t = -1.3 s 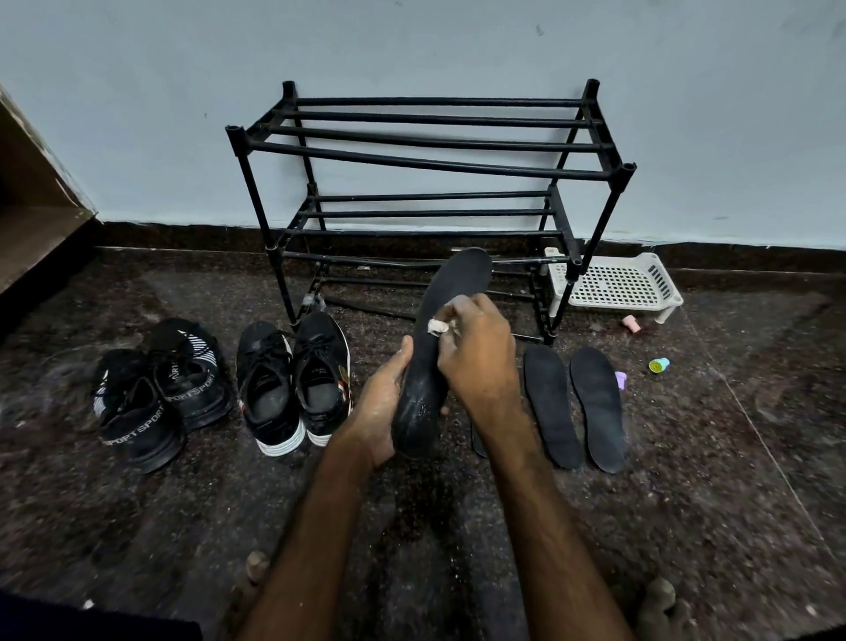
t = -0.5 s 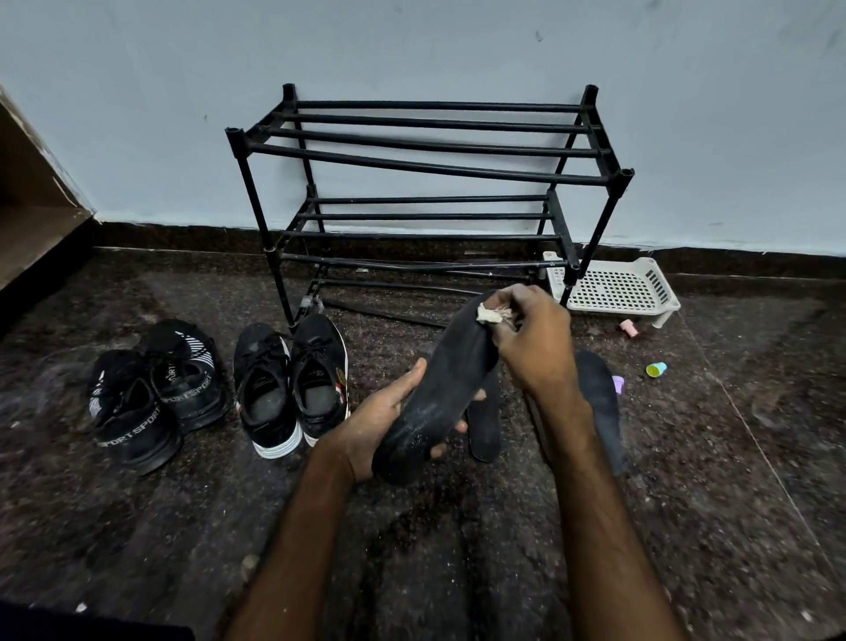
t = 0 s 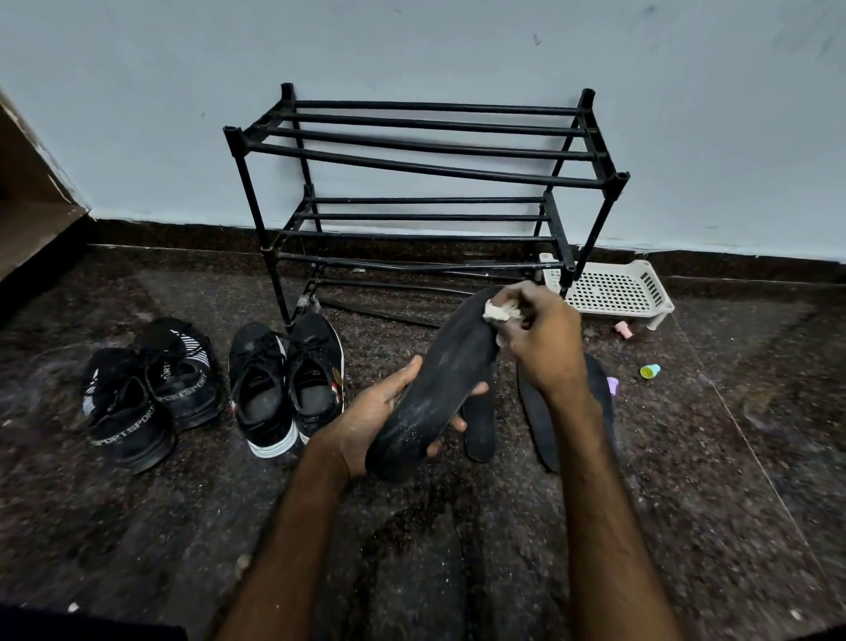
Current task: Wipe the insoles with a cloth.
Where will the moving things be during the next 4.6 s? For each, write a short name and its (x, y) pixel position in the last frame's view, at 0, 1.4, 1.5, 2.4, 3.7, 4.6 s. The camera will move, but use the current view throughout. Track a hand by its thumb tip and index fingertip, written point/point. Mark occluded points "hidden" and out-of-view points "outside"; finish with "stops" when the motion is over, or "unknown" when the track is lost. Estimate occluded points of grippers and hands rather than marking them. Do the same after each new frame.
black insole: (442, 381) (402, 360) (397, 353) (408, 326) (381, 315) (377, 319)
small white cloth: (500, 312) (470, 334) (436, 340) (422, 342) (399, 340) (395, 352)
left hand: (424, 360)/(474, 379) (376, 345)/(425, 349) (372, 340)/(420, 341) (388, 338)/(433, 340) (362, 326)/(417, 323) (355, 330)/(409, 323)
right hand: (498, 327)/(493, 308) (460, 335)/(466, 320) (430, 344)/(430, 332) (424, 345)/(413, 334) (393, 348)/(395, 327) (390, 356)/(399, 326)

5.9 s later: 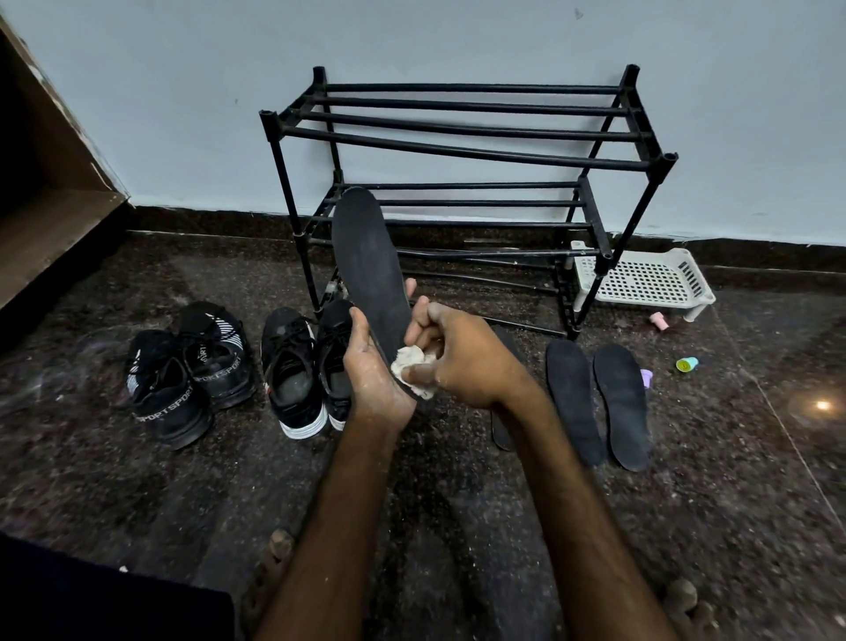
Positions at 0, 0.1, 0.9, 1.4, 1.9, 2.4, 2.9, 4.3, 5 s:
black insole: (379, 291) (383, 285) (368, 290) (393, 285) (417, 286) (443, 313) (444, 318) (448, 392) (456, 381)
small white cloth: (412, 366) (420, 345) (415, 379) (423, 325) (435, 323) (457, 288) (457, 339) (533, 407) (527, 395)
left hand: (361, 308)/(416, 293) (364, 308)/(416, 293) (349, 306)/(399, 286) (371, 306)/(427, 290) (394, 308)/(450, 301) (424, 316)/(465, 317) (422, 323)/(465, 331) (439, 386)/(442, 390) (518, 380)/(514, 380)
right hand: (403, 374)/(409, 346) (409, 350)/(419, 328) (400, 383)/(411, 352) (421, 331)/(427, 312) (434, 325)/(443, 299) (450, 296)/(460, 269) (450, 350)/(454, 324) (541, 378)/(536, 400) (529, 374)/(535, 387)

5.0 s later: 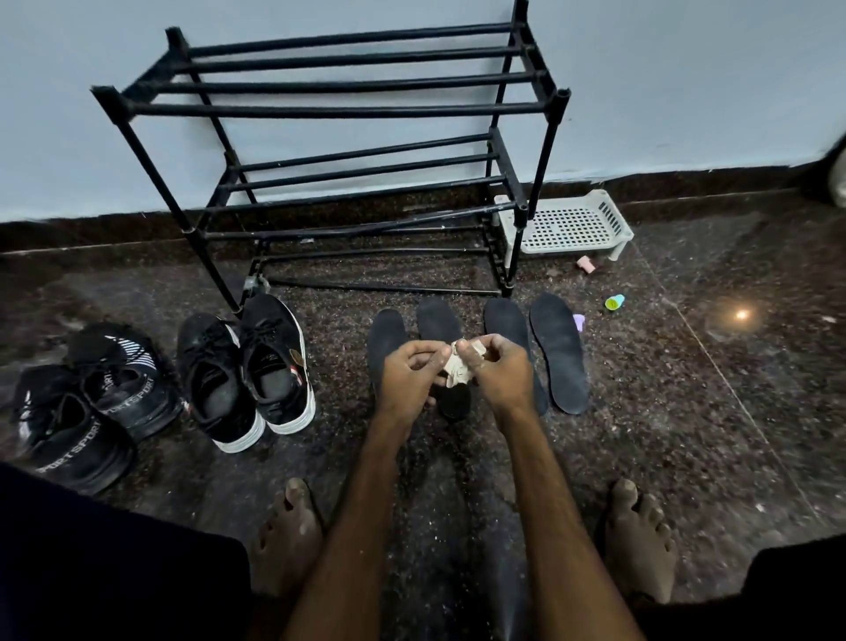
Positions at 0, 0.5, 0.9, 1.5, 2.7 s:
small white cloth: (459, 363) (472, 358) (484, 353) (504, 364) (508, 360)
left hand: (448, 351)/(445, 351) (454, 354)/(458, 351) (460, 360)/(478, 349) (498, 373)/(497, 380) (510, 365)/(513, 370)
right hand: (457, 342)/(466, 353) (490, 324)/(492, 341) (505, 311)/(494, 335) (528, 314)/(515, 335) (510, 341)/(519, 335)

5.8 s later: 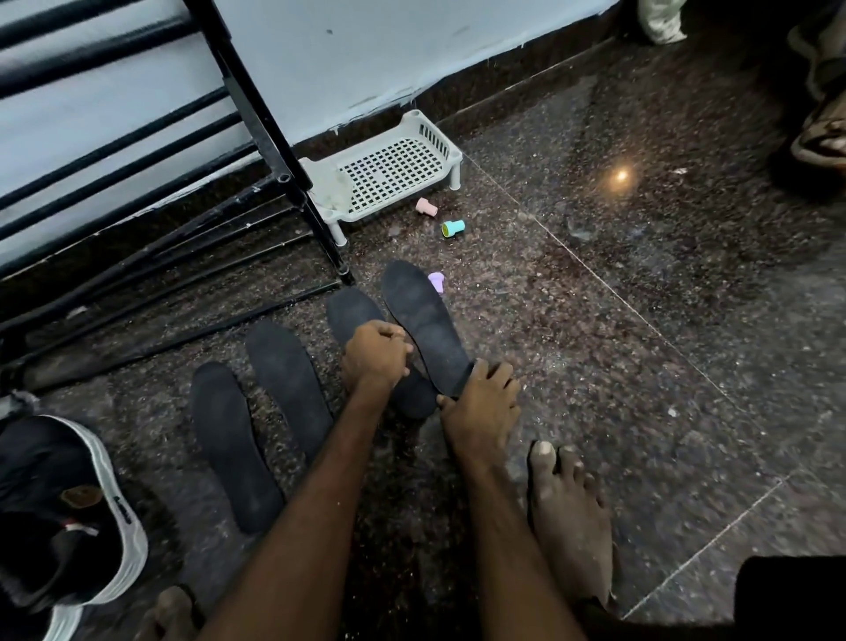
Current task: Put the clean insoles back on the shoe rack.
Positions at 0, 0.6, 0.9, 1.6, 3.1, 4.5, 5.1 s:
black insole: (364, 330) (364, 330) (364, 330) (364, 330) (364, 330) (367, 359) (232, 368)
black insole: (428, 328) (438, 340) (433, 335) (426, 330) (200, 140) (209, 148) (209, 148)
left hand: (390, 335)/(402, 336) (440, 361)/(441, 373) (441, 369)/(438, 379) (399, 357)/(406, 371) (173, 123)/(178, 139) (365, 384)/(366, 376) (186, 338)/(236, 330)
right hand: (436, 389)/(475, 360) (476, 402)/(500, 401) (475, 391)/(487, 397) (466, 379)/(471, 377) (237, 174)/(245, 167) (416, 386)/(421, 397) (301, 381)/(296, 367)

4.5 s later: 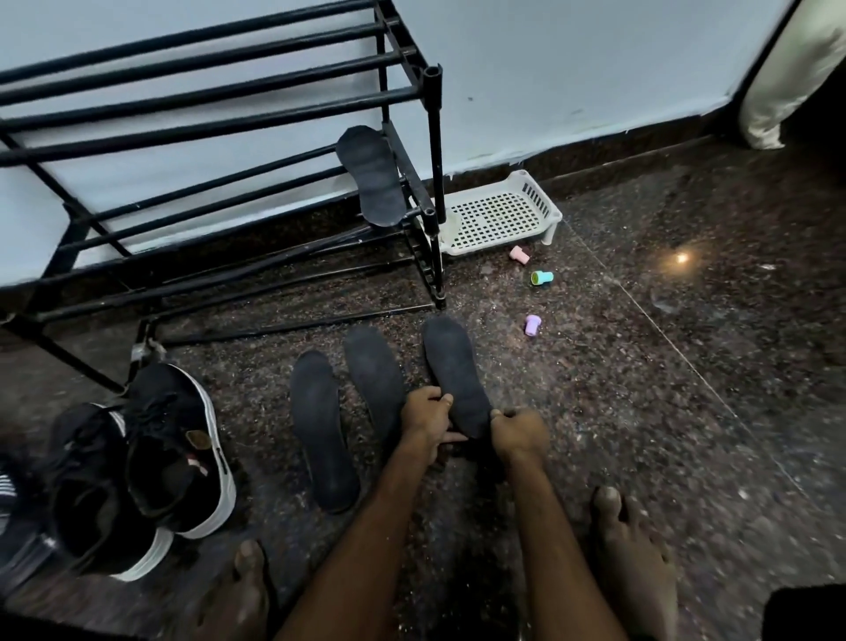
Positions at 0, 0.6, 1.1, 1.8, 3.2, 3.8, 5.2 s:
black insole: (378, 389) (378, 389) (378, 389) (378, 389) (381, 373) (231, 264) (244, 216)
black insole: (456, 375) (415, 344) (323, 236) (316, 192) stops
left hand: (448, 398)/(449, 391) (345, 323)/(375, 325) (279, 221)/(292, 213) (284, 179)/(289, 179) (357, 379)/(362, 370) (201, 275)/(216, 269) (275, 408)/(289, 410)
right hand: (493, 410)/(493, 421) (448, 375)/(441, 363) (362, 299)/(359, 290) (346, 233)/(341, 234) (413, 412)/(402, 404) (252, 323)/(248, 325) (438, 431)/(422, 436)

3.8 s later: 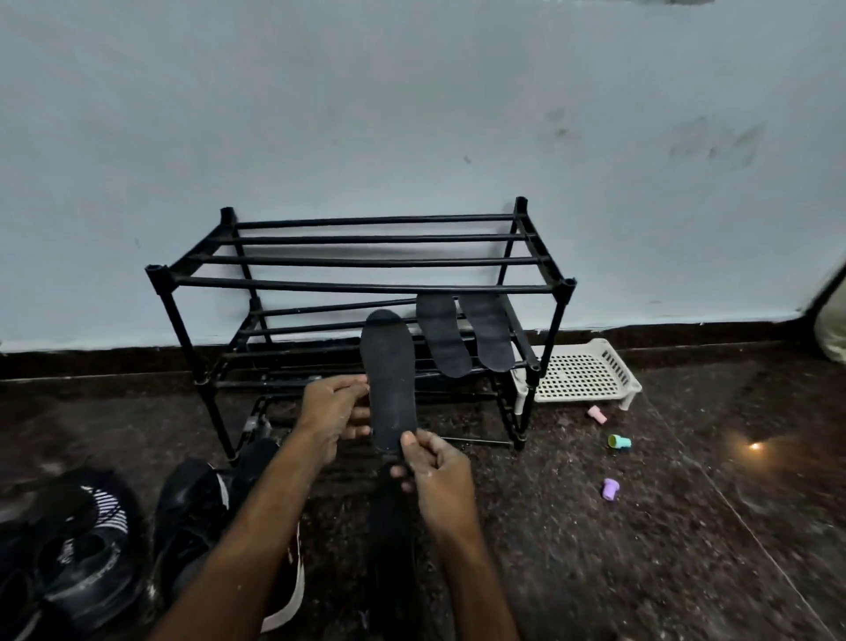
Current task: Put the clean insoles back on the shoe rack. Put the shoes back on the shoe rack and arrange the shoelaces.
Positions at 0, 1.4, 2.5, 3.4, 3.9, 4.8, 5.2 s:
black insole: (391, 562) (391, 562) (354, 524) (334, 340) stops
black insole: (390, 383) (385, 341) stops
black sneaker with white sole: (189, 522) (189, 522) (189, 522) (189, 522) (189, 522) (189, 522) (192, 552)
left hand: (366, 387)/(375, 384) (359, 510)/(369, 516) (330, 531)/(342, 522) (318, 354)/(320, 348) (318, 351)/(319, 347) (203, 489)/(210, 489) (221, 627)/(210, 592)
right hand: (403, 435)/(396, 435) (516, 580)/(498, 580) (368, 546)/(358, 554) (345, 382)/(334, 388) (370, 395)/(360, 407) (300, 534)/(303, 511) outside/(256, 581)

